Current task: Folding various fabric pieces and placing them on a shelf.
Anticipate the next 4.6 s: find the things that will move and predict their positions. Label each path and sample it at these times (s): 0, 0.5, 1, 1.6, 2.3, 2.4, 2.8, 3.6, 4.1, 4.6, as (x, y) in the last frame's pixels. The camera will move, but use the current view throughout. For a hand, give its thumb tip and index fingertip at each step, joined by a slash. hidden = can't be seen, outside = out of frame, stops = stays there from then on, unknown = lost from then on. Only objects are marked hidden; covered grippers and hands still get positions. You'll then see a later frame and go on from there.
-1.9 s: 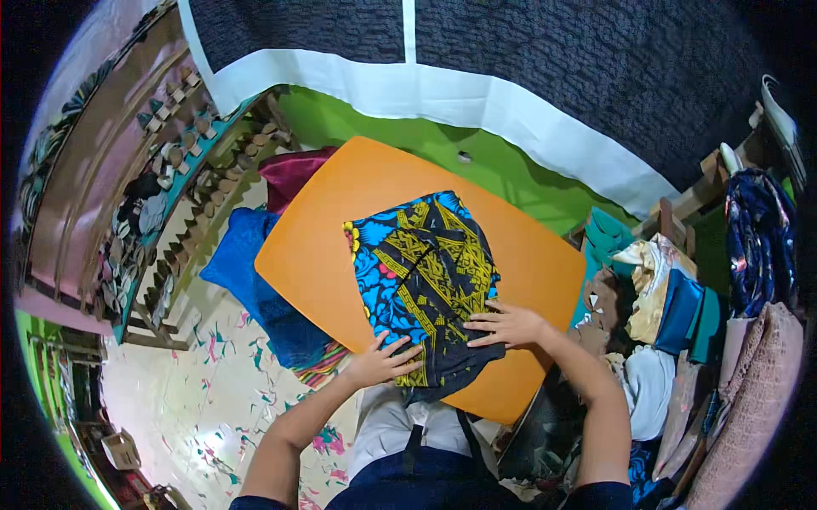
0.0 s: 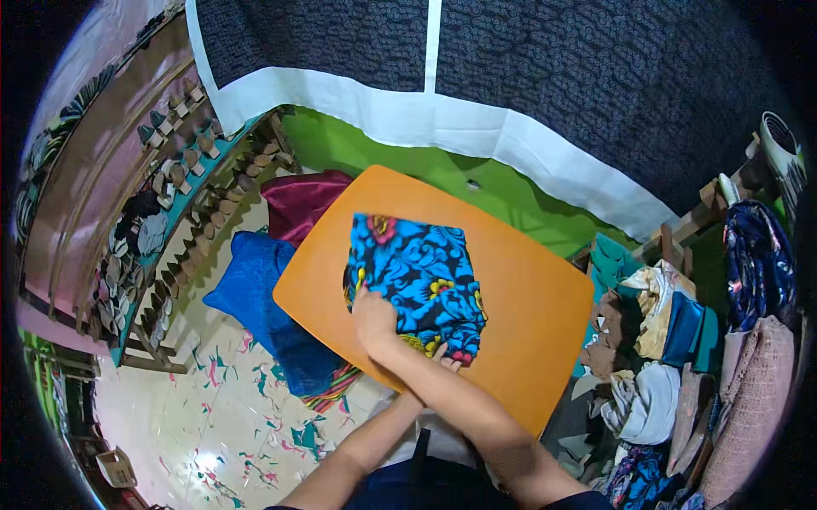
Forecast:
blue floral and yellow patterned fabric: (414, 283) (434, 297) (436, 302) (448, 316) (389, 269) (374, 282) (448, 314) (550, 344) (590, 289) (578, 277)
left hand: (465, 371)/(470, 360) (420, 370)/(419, 358) (430, 347)/(415, 317) (413, 311)/(410, 311) (354, 229)/(385, 235) (343, 230)/(382, 235) (423, 265)/(463, 269) (545, 291)/(572, 299) (584, 257)/(597, 216) (567, 280)/(586, 269)
right hand: (395, 296)/(397, 296) (465, 305)/(474, 290) (472, 322)/(491, 304) (482, 343)/(489, 333) (330, 330)/(372, 339) (302, 334)/(348, 353) (389, 362)/(425, 384) (535, 406)/(560, 403) (593, 346)/(613, 358) (570, 301)/(592, 301)

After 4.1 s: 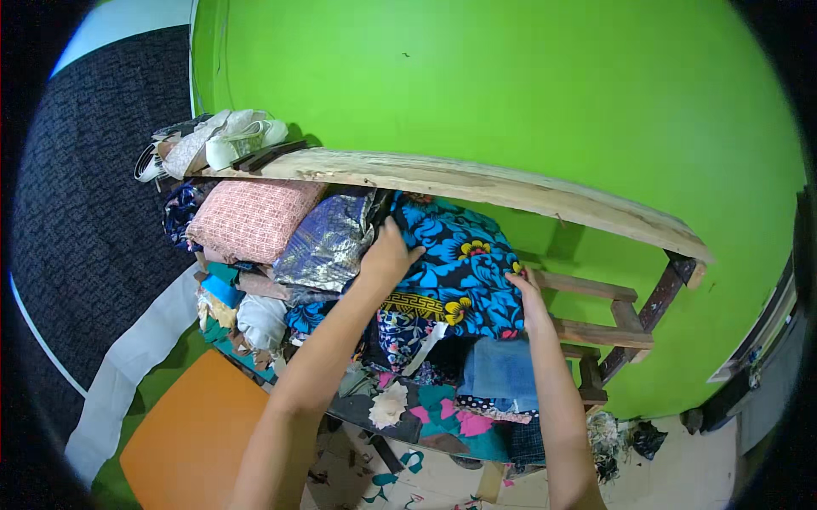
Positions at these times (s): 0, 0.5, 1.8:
left hand: (424, 252)/(390, 219) (450, 271)/(446, 246) unknown
right hand: (510, 274)/(515, 265) (469, 279)/(474, 257) unknown

